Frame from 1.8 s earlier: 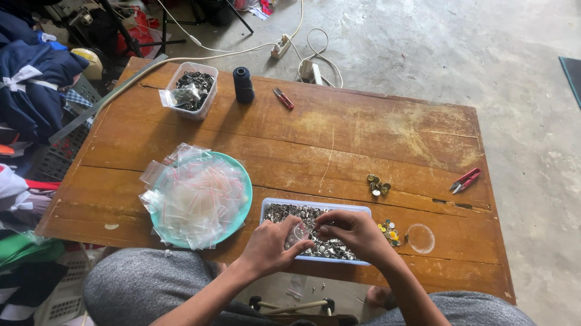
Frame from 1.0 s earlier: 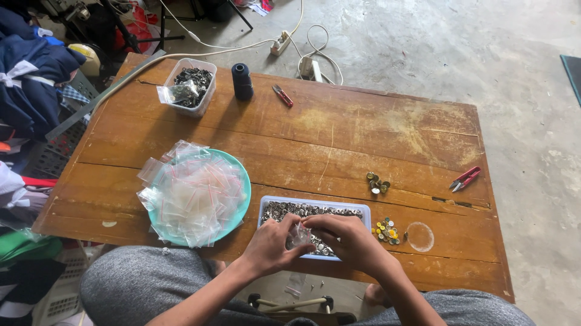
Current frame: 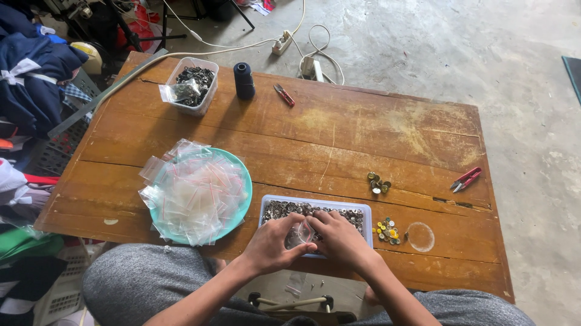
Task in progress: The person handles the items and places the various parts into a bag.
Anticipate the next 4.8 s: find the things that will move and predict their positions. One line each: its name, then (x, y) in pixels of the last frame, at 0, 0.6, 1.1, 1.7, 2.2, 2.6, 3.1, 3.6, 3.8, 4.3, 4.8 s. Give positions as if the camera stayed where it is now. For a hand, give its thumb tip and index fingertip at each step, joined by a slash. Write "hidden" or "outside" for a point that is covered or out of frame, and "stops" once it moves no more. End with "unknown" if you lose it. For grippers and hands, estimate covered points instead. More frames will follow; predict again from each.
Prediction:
right hand: (312, 245)/(306, 220) (317, 224)/(323, 217) (317, 220)/(317, 215) (315, 223)/(311, 213) (321, 223)/(314, 211) (320, 220)/(312, 211) (321, 219)/(314, 209) (318, 227)/(311, 222) (316, 226)/(312, 217) (320, 229)/(317, 225) (319, 227)/(314, 225)

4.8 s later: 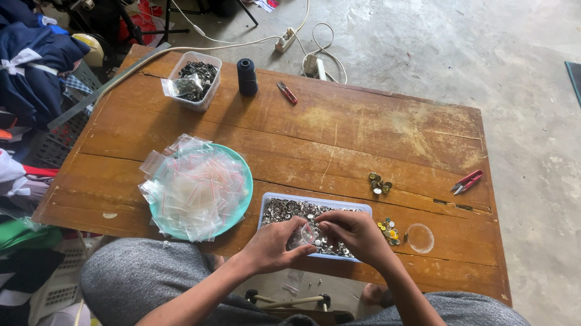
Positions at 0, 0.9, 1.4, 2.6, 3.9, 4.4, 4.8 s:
right hand: (321, 226)/(316, 224) (313, 237)/(306, 227) (318, 233)/(310, 228) (323, 223)/(323, 221) (323, 240)/(318, 233) stops

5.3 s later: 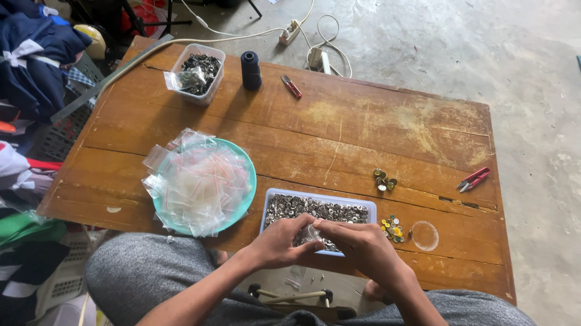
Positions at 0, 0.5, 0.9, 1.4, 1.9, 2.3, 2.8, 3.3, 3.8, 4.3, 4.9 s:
right hand: (327, 241)/(318, 229) (328, 241)/(317, 225) (329, 235)/(319, 225) (322, 233)/(322, 207) (323, 222)/(326, 217) (320, 214)/(337, 226) (319, 212)/(334, 217) (324, 214)/(322, 211) (326, 213)/(326, 211) (326, 216)/(327, 212) (331, 224)/(319, 217)

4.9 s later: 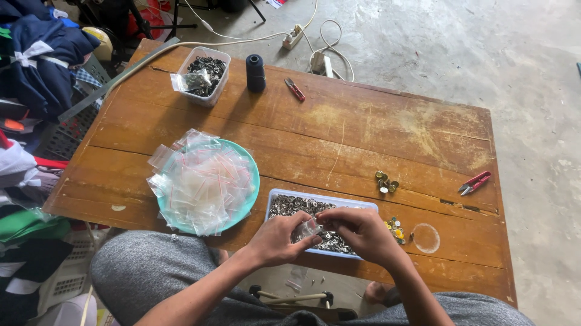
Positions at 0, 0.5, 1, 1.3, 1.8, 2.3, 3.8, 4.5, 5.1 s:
left hand: (319, 240)/(311, 229) (323, 248)/(319, 236) (324, 249)/(317, 236) (324, 252)/(317, 240) (323, 251)/(317, 238) (322, 248)/(316, 235) (327, 245)/(320, 229) (329, 247)/(321, 232) (330, 247)/(322, 234)
right hand: (332, 224)/(320, 217) (324, 230)/(319, 222) (329, 229)/(324, 208) (330, 233)/(325, 232) (332, 225)/(330, 222) (338, 221)/(333, 219) (330, 230)/(324, 229) (332, 227)/(330, 222) (348, 214)/(339, 208)

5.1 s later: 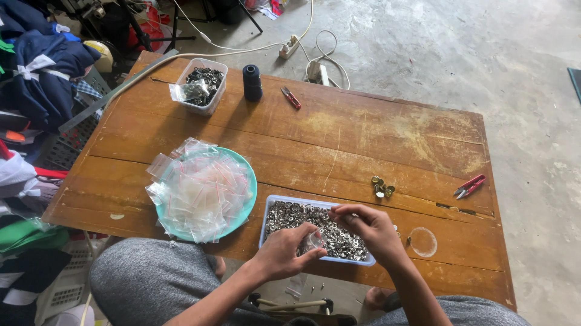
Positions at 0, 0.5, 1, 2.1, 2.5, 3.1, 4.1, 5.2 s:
left hand: (326, 253)/(318, 240) (326, 253)/(318, 241) (324, 253)/(316, 238) (324, 252)/(317, 239) (325, 251)/(318, 239) (325, 251)/(317, 238) (324, 250)/(316, 238) (326, 248)/(324, 228)
right hand: (343, 219)/(334, 214) (358, 212)/(349, 200) (331, 229)/(324, 223) (334, 223)/(329, 218) (338, 219)/(331, 217) (334, 222)/(327, 222) (336, 219)/(331, 213) (337, 228)/(333, 217)

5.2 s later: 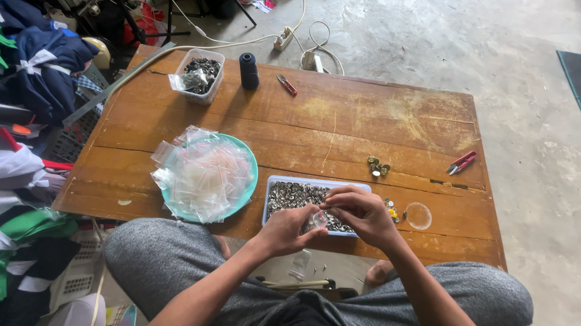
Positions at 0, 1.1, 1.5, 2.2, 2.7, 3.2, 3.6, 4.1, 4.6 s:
small clear zip bag: (315, 221) (314, 219) (306, 212) (305, 219) (307, 223) (307, 228) stops
left hand: (322, 232)/(319, 214) (320, 231)/(319, 214) (323, 227)/(316, 208) (319, 215)/(318, 206) (315, 216)/(317, 207) (315, 222)/(318, 212) (321, 229)/(316, 217) stops
right hand: (331, 211)/(326, 201) (328, 220)/(324, 211) (330, 211)/(329, 202) (320, 210)/(319, 208) (318, 209)/(319, 210) (321, 215)/(317, 204) (320, 218)/(315, 207) (318, 220)/(316, 212) (317, 223)/(315, 210)

